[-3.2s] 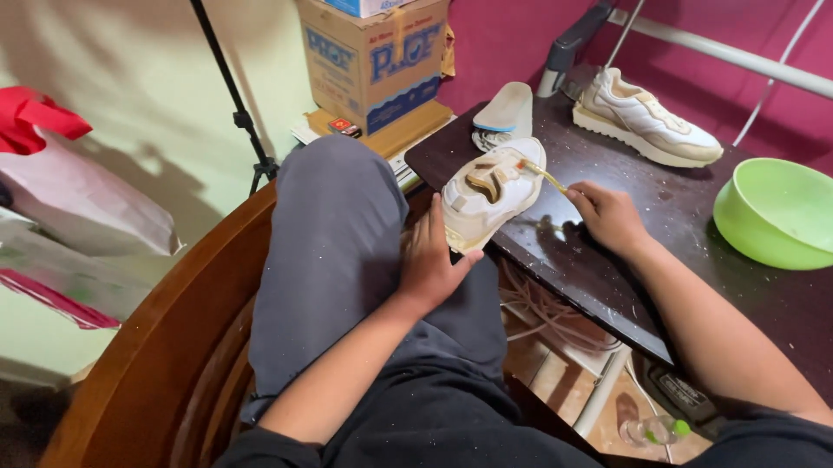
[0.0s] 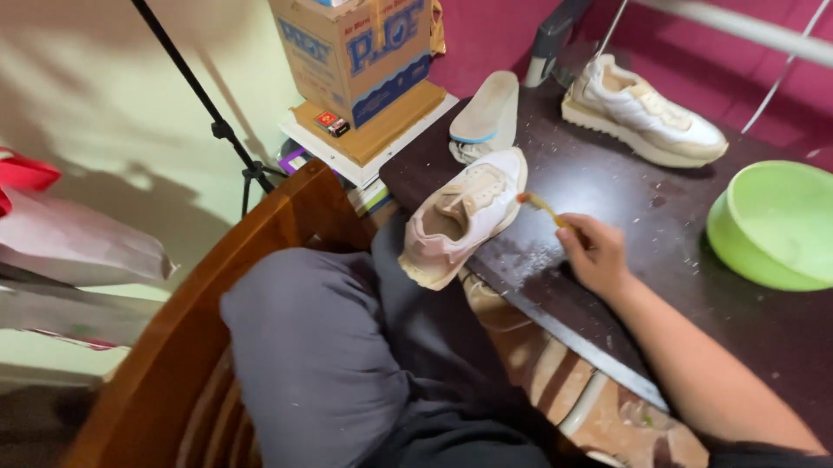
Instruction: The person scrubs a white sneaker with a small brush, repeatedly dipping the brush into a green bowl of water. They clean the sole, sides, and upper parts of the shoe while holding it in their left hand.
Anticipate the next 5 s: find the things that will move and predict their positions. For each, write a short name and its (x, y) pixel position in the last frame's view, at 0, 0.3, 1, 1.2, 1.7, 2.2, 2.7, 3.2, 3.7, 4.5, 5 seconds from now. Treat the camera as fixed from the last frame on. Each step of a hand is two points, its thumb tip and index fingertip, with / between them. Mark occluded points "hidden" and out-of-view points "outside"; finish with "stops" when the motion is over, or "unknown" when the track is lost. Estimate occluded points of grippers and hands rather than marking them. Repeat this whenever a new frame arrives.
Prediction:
white and beige sneaker: (465, 216) (465, 216) (465, 216) (462, 220) (457, 223) (445, 243) (451, 241) (447, 243) (459, 245) (445, 234) (444, 236)
yellow toothbrush: (551, 213) (547, 192) (533, 233) (528, 233) (518, 237) (516, 235) (507, 254) (524, 239) (520, 231) (481, 260) (497, 236)
right hand: (562, 226)/(560, 217) (569, 217)/(557, 207) (547, 243)/(542, 236) (545, 246)/(539, 240) (539, 240)/(532, 233) (534, 237)/(538, 235) (531, 243)/(540, 235) (551, 246)/(550, 236) (538, 241)/(537, 234) (534, 255)/(506, 243) (530, 263)/(508, 242)

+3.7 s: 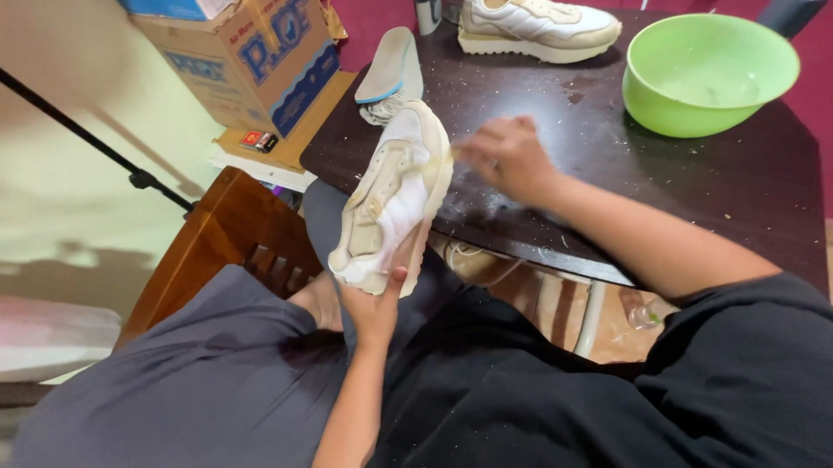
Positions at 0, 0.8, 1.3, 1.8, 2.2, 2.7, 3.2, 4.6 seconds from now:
white and beige sneaker: (393, 199) (378, 194) (376, 196) (373, 195) (375, 195) (381, 196) (376, 195) (359, 192)
yellow toothbrush: (440, 160) (412, 202) (419, 173) (406, 214) (417, 171) (418, 181) (422, 186) (397, 216)
left hand: (413, 266)/(349, 243) (379, 251)/(336, 247) (377, 248)/(336, 243) (376, 248)/(341, 242) (382, 248)/(337, 243) (385, 249)/(336, 240) (372, 250)/(334, 247) (354, 247)/(318, 250)
right hand: (459, 163)/(458, 157) (462, 179)/(429, 175) (462, 189)/(431, 174) (455, 205)/(436, 202) (459, 190)/(435, 187) (464, 196)/(437, 193) (453, 196)/(430, 190) (447, 210)/(422, 203)

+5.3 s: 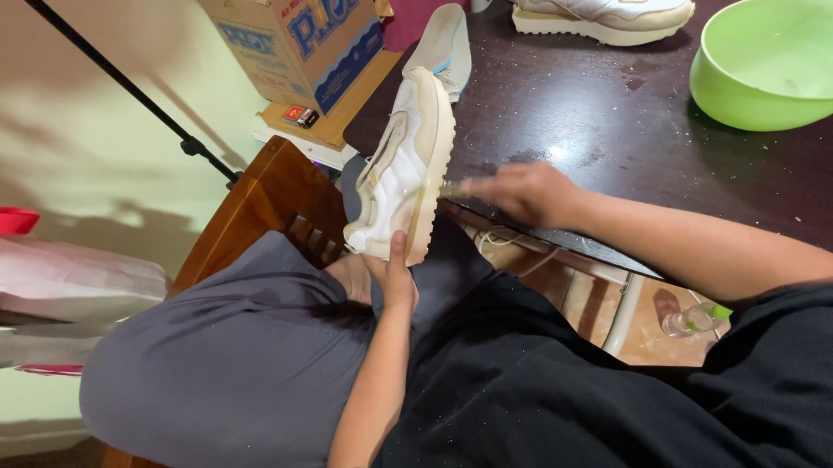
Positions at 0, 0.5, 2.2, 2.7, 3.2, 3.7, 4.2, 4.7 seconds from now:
white and beige sneaker: (406, 168) (411, 170) (403, 170) (399, 172) (407, 175) (405, 187) (407, 192) (407, 195)
yellow toothbrush: (446, 190) (456, 185) (832, 10) outside outside (502, 102) (489, 97) (484, 88)
left hand: (407, 221)/(363, 217) (418, 224)/(367, 214) (394, 234)/(376, 223) (394, 225)/(369, 227) (400, 231)/(372, 219) (389, 244)/(371, 236) (389, 248)/(373, 239) (387, 250)/(367, 247)
right hand: (490, 185)/(468, 177) (491, 189)/(469, 178) outside unknown

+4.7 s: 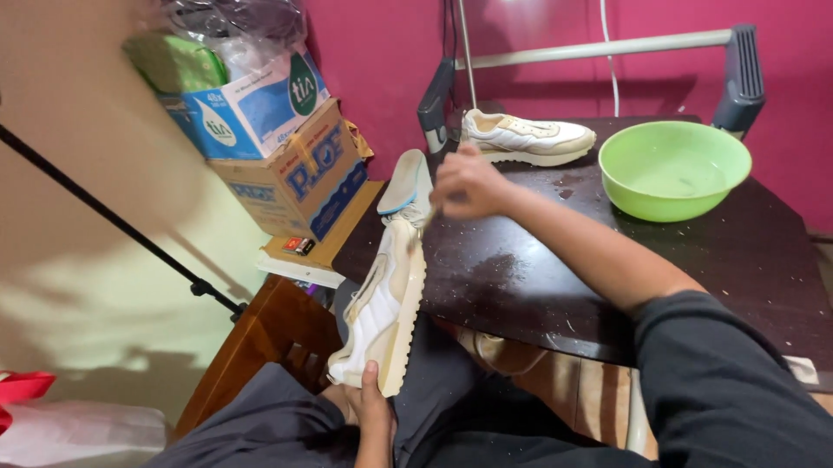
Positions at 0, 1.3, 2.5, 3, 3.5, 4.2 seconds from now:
white and beige sneaker: (385, 308) (381, 306) (385, 298) (388, 289) stops
yellow toothbrush: (428, 218) (410, 256) (427, 279) (422, 319) (413, 343) (415, 351)
left hand: (370, 363)/(354, 361) (365, 353)/(361, 343) (393, 346)/(388, 334) (384, 341)/(376, 335) stops
right hand: (439, 201)/(434, 209) (416, 242)/(434, 229) (442, 279)/(455, 278) (426, 306)/(445, 297) (415, 324)/(436, 309) (418, 324)/(434, 310)

